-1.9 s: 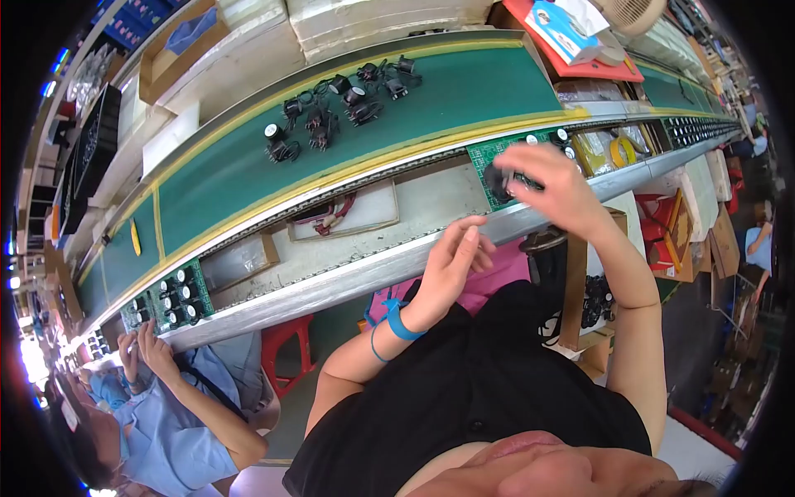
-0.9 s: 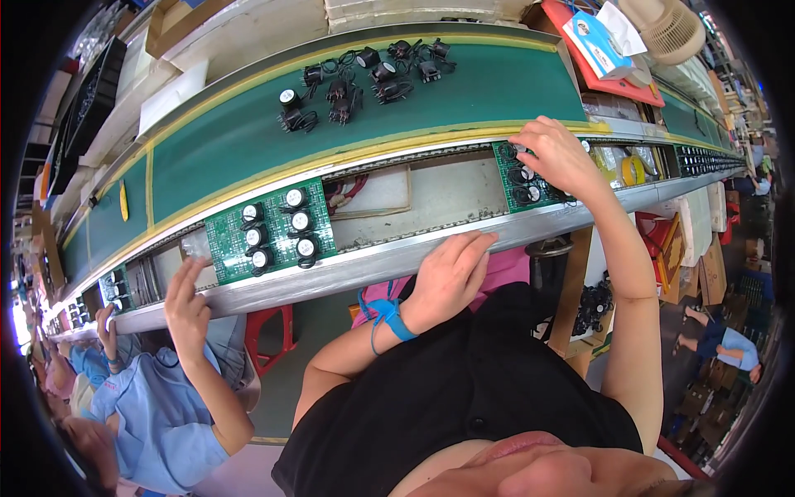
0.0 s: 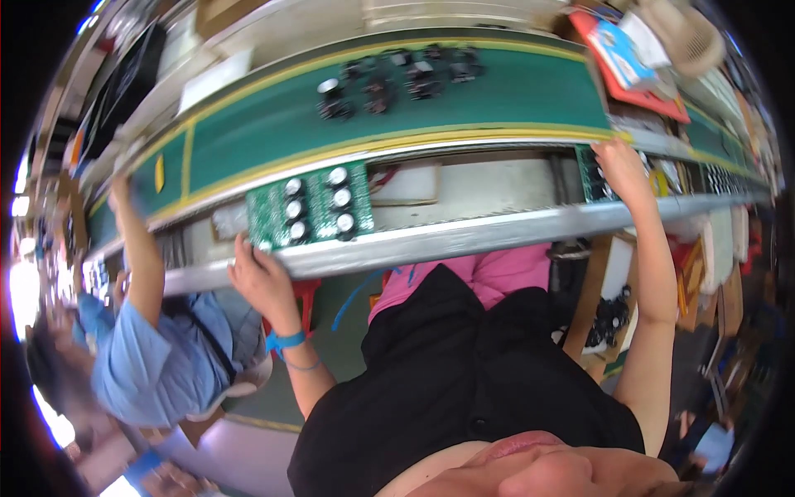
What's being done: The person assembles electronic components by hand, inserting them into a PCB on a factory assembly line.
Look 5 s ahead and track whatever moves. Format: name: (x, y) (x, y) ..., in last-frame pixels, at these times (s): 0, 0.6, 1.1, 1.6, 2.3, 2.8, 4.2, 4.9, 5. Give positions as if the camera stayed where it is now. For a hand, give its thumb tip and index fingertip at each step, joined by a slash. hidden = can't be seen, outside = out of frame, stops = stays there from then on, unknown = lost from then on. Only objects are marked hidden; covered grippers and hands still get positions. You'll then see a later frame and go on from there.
green circuit board: (609, 173) (645, 174) stops
green circuit board: (311, 205) (498, 181) (565, 178) (571, 173) stops
black wired component with white top: hidden hidden (617, 287) (627, 260) (553, 240) (560, 205) (555, 194) stops
left hand: (256, 251)/(240, 235) (411, 219)/(414, 191) (504, 225)/(513, 193) (521, 228)/(533, 198) (545, 240)/(545, 217) (531, 222)/(527, 194) (523, 225)/(529, 211) stops
right hand: (601, 154)/(602, 154) (659, 198)/(659, 185) (619, 290)/(619, 289) (629, 258)/(623, 256) (564, 256)/(559, 230) (561, 227)/(560, 200) (563, 205)/(554, 186) stops

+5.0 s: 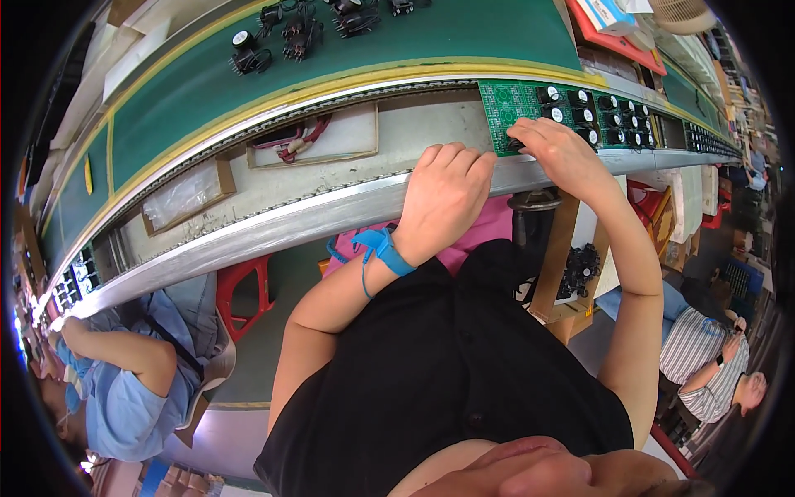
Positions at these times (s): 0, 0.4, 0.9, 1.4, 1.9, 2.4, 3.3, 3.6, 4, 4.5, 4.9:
black wired component with white top: hidden hidden hidden hidden (582, 243) (601, 232) (535, 199) (525, 185) (545, 142) (521, 108) (515, 114)
left hand: (485, 171)/(493, 159) (485, 171)/(494, 156) (470, 172)/(479, 160) (465, 170)/(474, 160) (466, 169)/(476, 159) (478, 173)/(485, 163) (525, 203)/(533, 175) (511, 186)/(508, 138) (471, 178)/(470, 141) (433, 169)/(440, 152) (433, 174)/(442, 156)
right hand: (532, 149)/(515, 128) (531, 153)/(508, 130) (623, 210)/(621, 203) (580, 248)/(582, 236) (579, 247)/(581, 237) (594, 236)/(599, 225) (549, 178)/(536, 159) (529, 188)/(520, 163) (554, 151)/(549, 129) (528, 120)/(520, 97) (524, 126)/(514, 106)

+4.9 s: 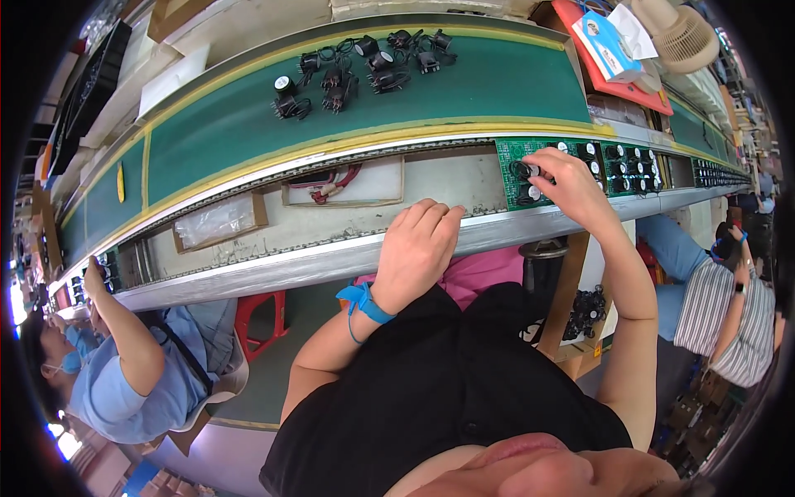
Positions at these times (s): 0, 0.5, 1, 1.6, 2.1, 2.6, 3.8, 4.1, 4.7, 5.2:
black wired component with white top: hidden hidden hidden hidden hidden hidden (602, 297) (541, 279) (513, 260) (523, 149)
left hand: (452, 225)/(461, 210) (453, 225)/(459, 210) (452, 224)/(460, 207) (450, 224)/(455, 206) (501, 234)/(518, 215) (515, 213)/(522, 190) (537, 259)/(555, 238) (526, 294)/(555, 275) (497, 246)/(503, 242) (447, 214)/(440, 186)
right hand: (536, 180)/(528, 161) (537, 182)/(527, 163) (534, 180)/(525, 162) (524, 179)/(517, 164) (556, 188)/(553, 162) (612, 290)/(612, 281) (602, 298)/(604, 286) (535, 284)/(532, 262) (522, 275)/(509, 247) (531, 159)/(522, 139)

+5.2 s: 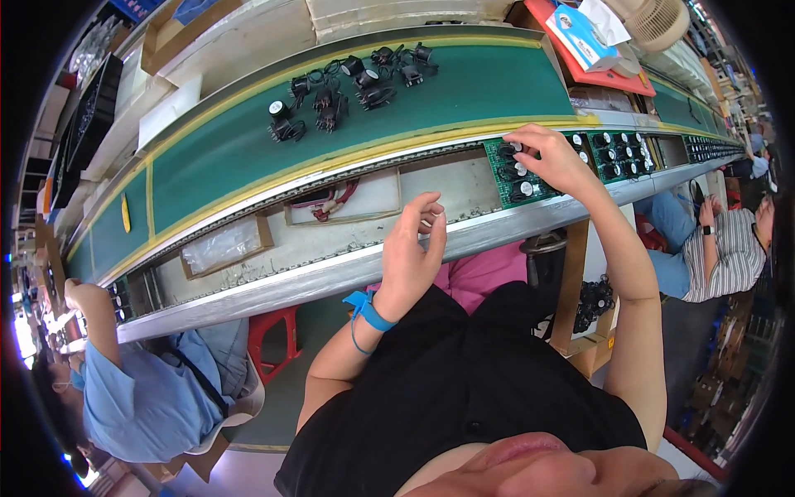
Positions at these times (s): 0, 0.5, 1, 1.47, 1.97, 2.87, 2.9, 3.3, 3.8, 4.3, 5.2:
green circuit board: (539, 166) (539, 166) (539, 166) (543, 168) (597, 164) stops
green circuit board: hidden (146, 290) (146, 290) (146, 290) (146, 290) (156, 265) (155, 273) (168, 265) (296, 222) (441, 180) (508, 169)
black wired component with white top: (511, 149) (509, 150) (507, 146) (542, 142) (577, 139) stops
left hand: (443, 219)/(434, 193) (443, 219)/(438, 196) (443, 216)/(441, 193) (397, 233)/(392, 215) (204, 290)/(182, 286) (137, 294)/(134, 307) (136, 297)/(132, 309) (154, 282)/(143, 294) (291, 259)/(260, 248) (442, 249)/(436, 214) (497, 245)/(502, 205)
right hand: (519, 157)/(508, 139) (518, 158)/(505, 139) (517, 151)/(503, 138) (524, 146)/(513, 139) (508, 253)/(478, 239) (490, 215)/(482, 172) (491, 213)/(484, 170) (513, 201)/(510, 166) (542, 187)/(542, 165) (622, 235)/(619, 221) (598, 281)/(599, 280)

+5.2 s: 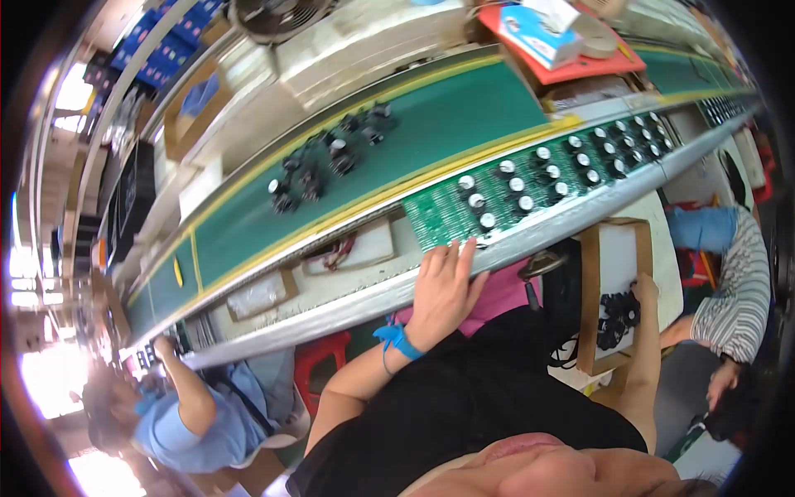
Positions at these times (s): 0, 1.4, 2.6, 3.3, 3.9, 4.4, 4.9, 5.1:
black wired component with white top: (635, 288) (464, 250) (465, 226) (463, 231) (494, 216) stops
black wired component with white top: hidden hidden hidden hidden hidden (625, 293) (641, 286) (643, 260)
left hand: (481, 274)/(473, 236) (449, 256)/(450, 230) (461, 275)/(454, 258) (464, 277)/(455, 255) (469, 273)/(468, 247) (482, 266)/(484, 239) (485, 268)/(485, 242) (488, 267)/(490, 242)
right hand: (635, 284)/(637, 283) (492, 261)/(486, 225) (474, 236)/(461, 218) (473, 238)/(461, 221) (645, 287)/(646, 279) (630, 301)/(626, 286) (641, 290)/(642, 279) (642, 262)/(643, 244)

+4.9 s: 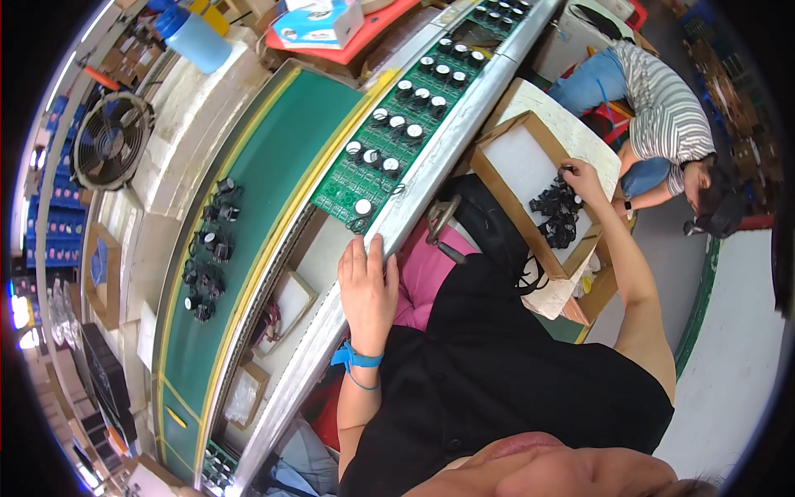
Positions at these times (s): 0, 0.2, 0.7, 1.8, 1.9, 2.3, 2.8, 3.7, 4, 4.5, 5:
black wired component with white top: (565, 173) (546, 150) (373, 171) (378, 168) (378, 166) (381, 175) (378, 169) (382, 173) (364, 179) stops
right hand: (568, 176)/(563, 166) (545, 153)/(536, 136) (377, 186)/(350, 177) (375, 179)/(350, 177) (375, 181)/(351, 173) (375, 190)/(355, 180) (372, 183)/(353, 173) (375, 188)/(359, 176) (446, 132)/(427, 120) (590, 199)/(581, 187) (583, 197)/(580, 182)

